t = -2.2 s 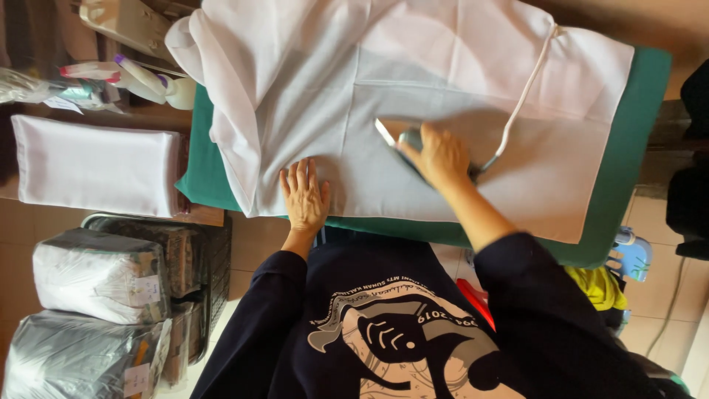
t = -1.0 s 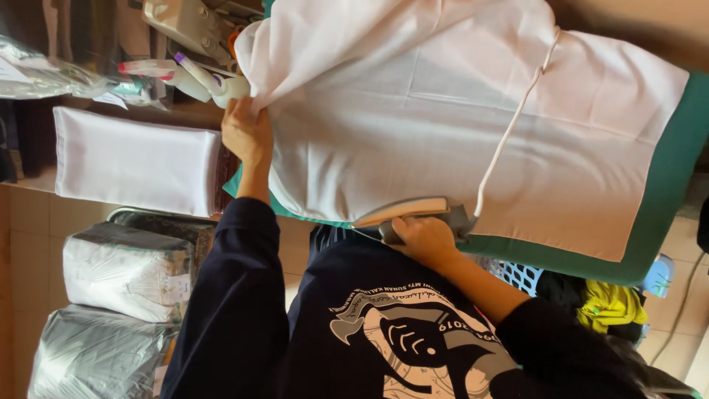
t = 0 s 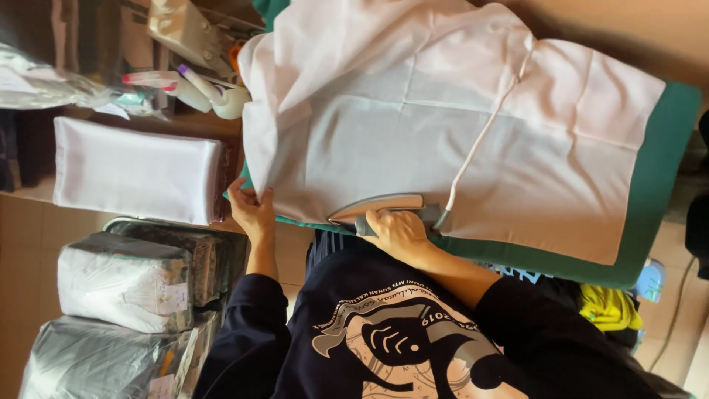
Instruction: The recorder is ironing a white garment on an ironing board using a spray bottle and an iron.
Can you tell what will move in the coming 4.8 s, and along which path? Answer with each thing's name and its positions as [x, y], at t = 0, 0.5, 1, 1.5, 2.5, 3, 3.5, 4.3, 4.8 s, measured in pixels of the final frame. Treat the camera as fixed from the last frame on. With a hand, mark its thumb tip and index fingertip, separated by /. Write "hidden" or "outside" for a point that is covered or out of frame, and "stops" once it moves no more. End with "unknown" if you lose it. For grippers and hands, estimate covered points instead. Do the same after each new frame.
grey corded iron: [385, 215] [344, 134] [438, 218] [381, 208] [378, 154] [418, 178] [409, 215] [473, 227] [541, 159]
left hand: [269, 189]/[245, 177] [266, 189]/[248, 183] [265, 185]/[248, 179] [263, 186]/[250, 182] [255, 181]/[241, 180] [258, 179]/[226, 176] [358, 147]/[337, 121] [414, 166]/[403, 135] [421, 170]/[409, 138]
right hand: [359, 236]/[375, 214] [316, 140]/[340, 125] [415, 235]/[434, 221] [356, 228]/[370, 206] [350, 154]/[374, 141] [388, 184]/[411, 172] [383, 226]/[396, 204] [445, 240]/[460, 226] [510, 158]/[533, 150]

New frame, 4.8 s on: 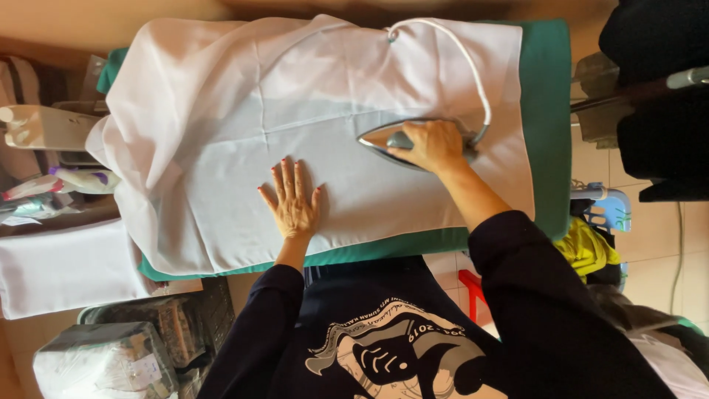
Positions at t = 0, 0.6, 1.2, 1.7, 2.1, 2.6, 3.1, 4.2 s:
grey corded iron: [418, 143] [459, 161] [472, 212] [485, 151] [524, 199] [550, 115] [561, 91] [561, 97]
large white garment: [316, 142] [316, 142] [316, 142] [316, 142] [316, 142] [316, 142] [322, 144] [336, 165]
left hand: [319, 188]/[295, 162] [353, 197]/[331, 169] [354, 196]/[331, 168] [352, 195]/[327, 169] [351, 193]/[325, 167] [338, 190]/[311, 173] [251, 228]/[215, 250] [220, 274]/[215, 270]
right hand: [388, 152]/[409, 136] [434, 168]/[456, 155] [449, 224]/[465, 211] [474, 170]/[481, 148] [503, 200]/[522, 192] [553, 94]/[581, 97] [559, 110]/[580, 98] [528, 240]/[535, 218]

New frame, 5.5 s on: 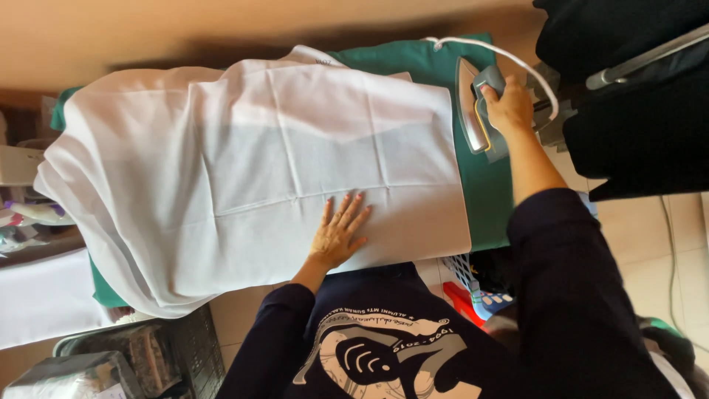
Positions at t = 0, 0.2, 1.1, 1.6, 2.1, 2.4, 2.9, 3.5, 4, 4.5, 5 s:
grey corded iron: [484, 109] [481, 150] [435, 200] [398, 169] [400, 231] [397, 170] [399, 208] [385, 240] [440, 152] [446, 220] [399, 208]
left hand: [367, 241]/[368, 207] [367, 231]/[367, 196] [355, 226]/[352, 194] [344, 229]/[337, 212] [313, 230]/[303, 214] [312, 228]/[303, 212] [308, 228]/[297, 212] [311, 228]/[289, 209] [315, 230]/[307, 207] [313, 229]/[302, 208] [305, 233]/[291, 211]
right hand: [483, 88]/[503, 84] [482, 141]/[503, 139] [416, 207]/[442, 199] [375, 174]/[400, 163] [378, 249]/[394, 231] [373, 181]/[396, 166] [377, 221]/[394, 203] [363, 253]/[381, 240] [420, 158]/[447, 146] [430, 238]/[451, 223] [377, 224]/[395, 207]

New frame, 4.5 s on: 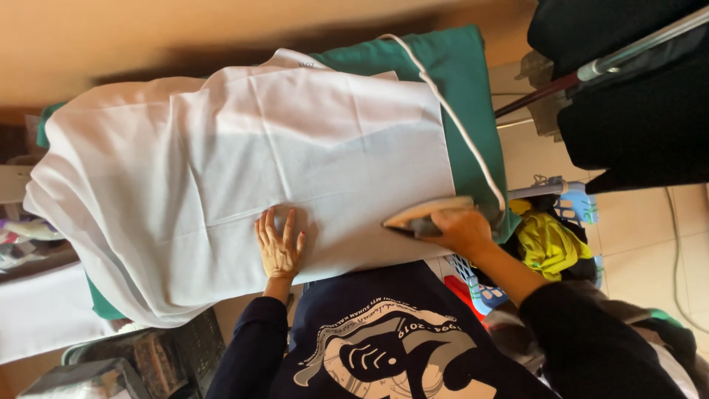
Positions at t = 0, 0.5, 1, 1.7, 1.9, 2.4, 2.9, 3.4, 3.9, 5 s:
grey corded iron: [435, 218] [388, 208] [322, 201] [300, 248] [274, 191] [256, 266] [193, 207] [218, 234] [224, 267] [238, 224]
left hand: [303, 230]/[291, 208] [295, 233]/[280, 212] [241, 241]/[224, 222] [192, 257]/[174, 243] [185, 265]/[174, 257] [170, 269]/[152, 261] [162, 276]/[149, 264] [162, 272]/[143, 264] [151, 279]/[129, 268] [153, 279]/[128, 265]
right hand: [420, 237]/[441, 222] [366, 224]/[385, 206] [299, 214]/[319, 197] [281, 268]/[298, 246] [249, 197]/[269, 178] [244, 291]/[251, 267] [172, 220]/[191, 201] [208, 261]/[214, 236] [213, 290]/[216, 265] [220, 239]/[239, 219]

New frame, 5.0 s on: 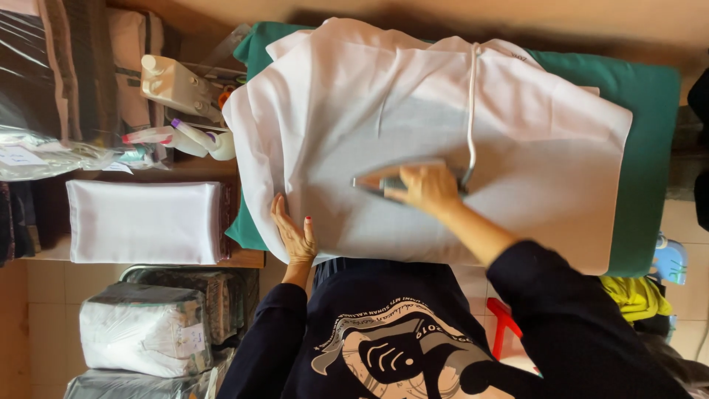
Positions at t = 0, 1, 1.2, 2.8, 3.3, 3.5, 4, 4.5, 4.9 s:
grey corded iron: [408, 184] [493, 152] [474, 216] [497, 204] [546, 146] [508, 197] [614, 153] [559, 231] [522, 148]
left hand: [309, 216]/[279, 196] [408, 191]/[394, 159] [407, 191]/[391, 160] [527, 316]/[510, 322] unknown
right hand: [386, 194]/[408, 179] [469, 155]/[490, 144] [452, 227]/[469, 211] [479, 216]/[492, 200] [518, 154]/[536, 143] [492, 212]/[507, 198] [591, 158]/[614, 147] [539, 249]/[554, 234] [497, 153]/[516, 140]

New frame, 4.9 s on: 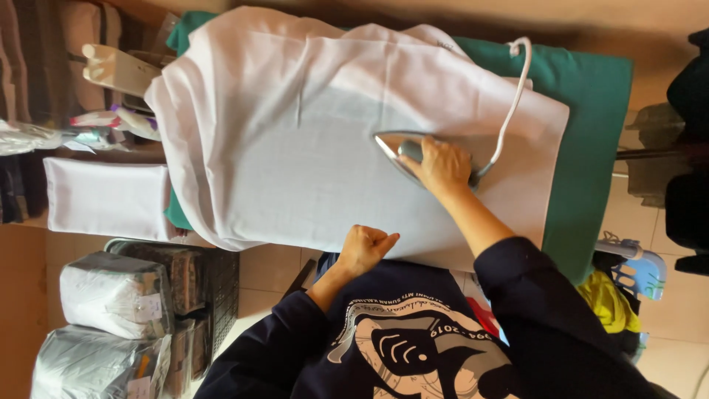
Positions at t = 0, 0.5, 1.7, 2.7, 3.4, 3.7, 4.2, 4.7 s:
grey corded iron: [423, 160] [373, 203] [310, 186] [402, 227] [574, 201] [606, 153] [611, 127] [607, 125]
large white garment: [349, 142] [349, 142] [349, 142] [349, 142] [349, 142] [349, 142] [368, 155] [365, 150]
left hand: [395, 234]/[373, 251] [309, 227]/[294, 246] [235, 209]/[239, 217] [316, 178]/[298, 152] [285, 183]/[259, 174] [279, 182]/[259, 176] [253, 184]/[223, 177] [242, 169]/[237, 173]
right hand: [397, 163]/[420, 151] [349, 222]/[361, 202] [275, 199]/[288, 181] [382, 229]/[403, 221] [585, 187]/[614, 202] [621, 136]/[650, 151] [609, 150]/[634, 139] [541, 214]/[549, 217]

